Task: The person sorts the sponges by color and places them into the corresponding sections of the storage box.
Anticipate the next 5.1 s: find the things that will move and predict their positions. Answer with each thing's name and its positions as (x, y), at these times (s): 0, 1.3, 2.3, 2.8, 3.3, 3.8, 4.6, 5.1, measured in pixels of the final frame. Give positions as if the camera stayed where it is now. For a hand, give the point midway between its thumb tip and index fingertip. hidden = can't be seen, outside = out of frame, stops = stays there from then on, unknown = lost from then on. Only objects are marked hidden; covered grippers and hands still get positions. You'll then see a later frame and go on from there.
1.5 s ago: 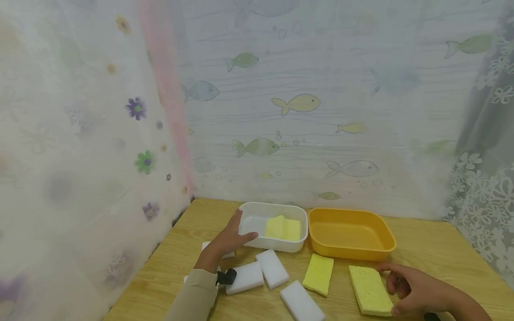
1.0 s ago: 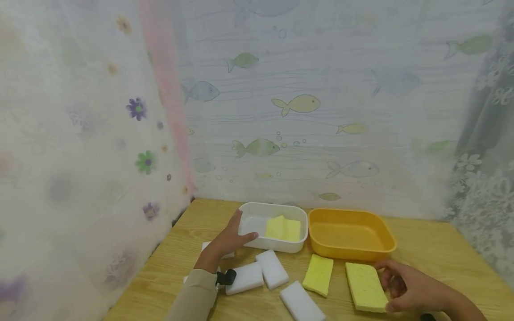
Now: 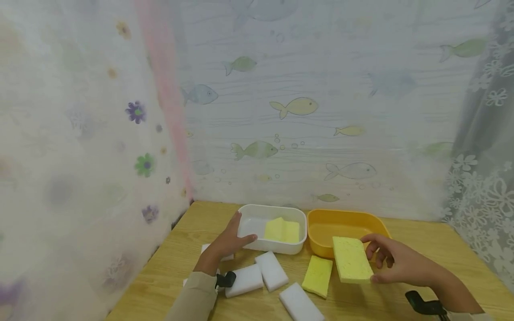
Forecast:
thick yellow sponge: (352, 259) (326, 226) (307, 217) (298, 216) (288, 217) (278, 220) (267, 226) (267, 226)
right hand: (363, 256) (334, 225) (315, 217) (305, 216) (295, 216) (285, 217) (279, 223) (284, 224)

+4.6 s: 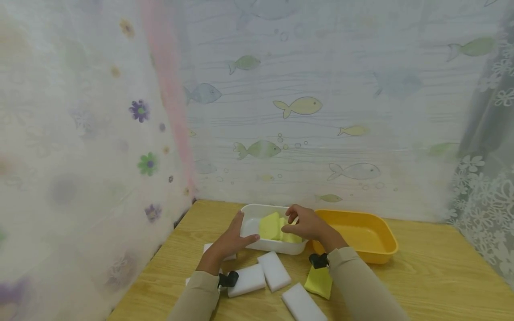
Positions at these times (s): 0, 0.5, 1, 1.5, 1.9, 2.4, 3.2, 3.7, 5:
thin yellow sponge: (319, 282) (319, 282) (319, 282) (319, 282) (319, 282) (321, 277) (327, 285) stops
right hand: (282, 223) (287, 224) (295, 235) (308, 252) (316, 266) (319, 279) (328, 294) (331, 298) (331, 287)

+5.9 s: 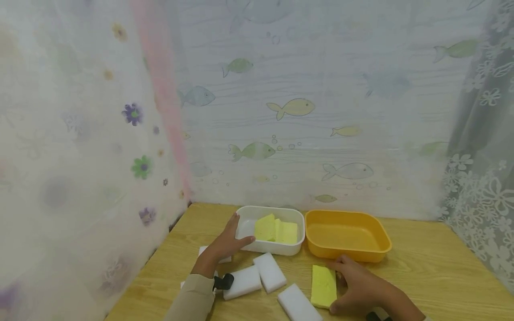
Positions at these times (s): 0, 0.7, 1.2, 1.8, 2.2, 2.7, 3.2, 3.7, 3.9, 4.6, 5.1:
thin yellow sponge: (324, 286) (322, 281) (319, 279) (315, 261) (310, 251) (305, 244) (298, 233) (294, 225) (293, 225) (288, 219) (286, 222)
right hand: (324, 284) (322, 280) (320, 276) (317, 258) (313, 249) (306, 241) (300, 231) (296, 224) (295, 222) (290, 216) (289, 219)

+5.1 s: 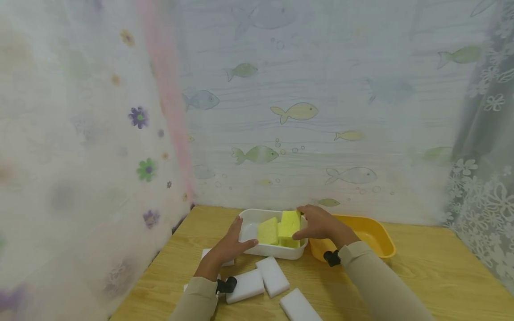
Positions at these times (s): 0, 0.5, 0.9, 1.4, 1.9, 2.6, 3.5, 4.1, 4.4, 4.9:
right hand: (293, 223) (295, 231) (296, 231) (295, 231) (295, 231) (304, 221) (348, 229) (366, 235) (369, 237) (372, 240)

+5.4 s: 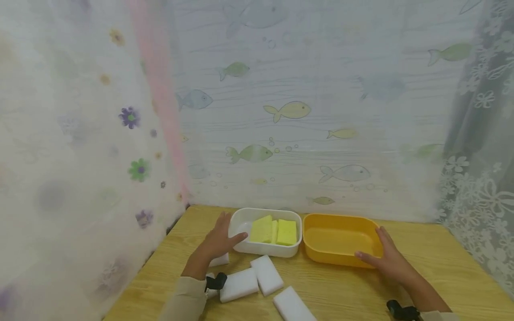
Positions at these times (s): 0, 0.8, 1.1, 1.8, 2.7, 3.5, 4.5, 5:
white sponge: (216, 259) (216, 259) (212, 256) (211, 256) (228, 252) (248, 251) (276, 254) (290, 251)
left hand: (235, 224) (197, 252) (199, 258) (198, 257) (214, 250) (235, 248) (262, 251) (274, 249)

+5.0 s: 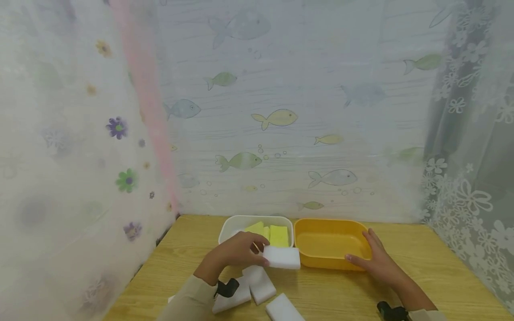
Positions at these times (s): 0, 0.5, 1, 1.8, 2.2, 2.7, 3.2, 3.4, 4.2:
white sponge: (282, 257) (294, 250) (300, 237) (318, 235) (321, 244) (322, 242) (321, 243) (315, 245) (318, 250)
left hand: (266, 255) (280, 250) (286, 240) (305, 236) (309, 243) (310, 241) (309, 243) (308, 243) (305, 240)

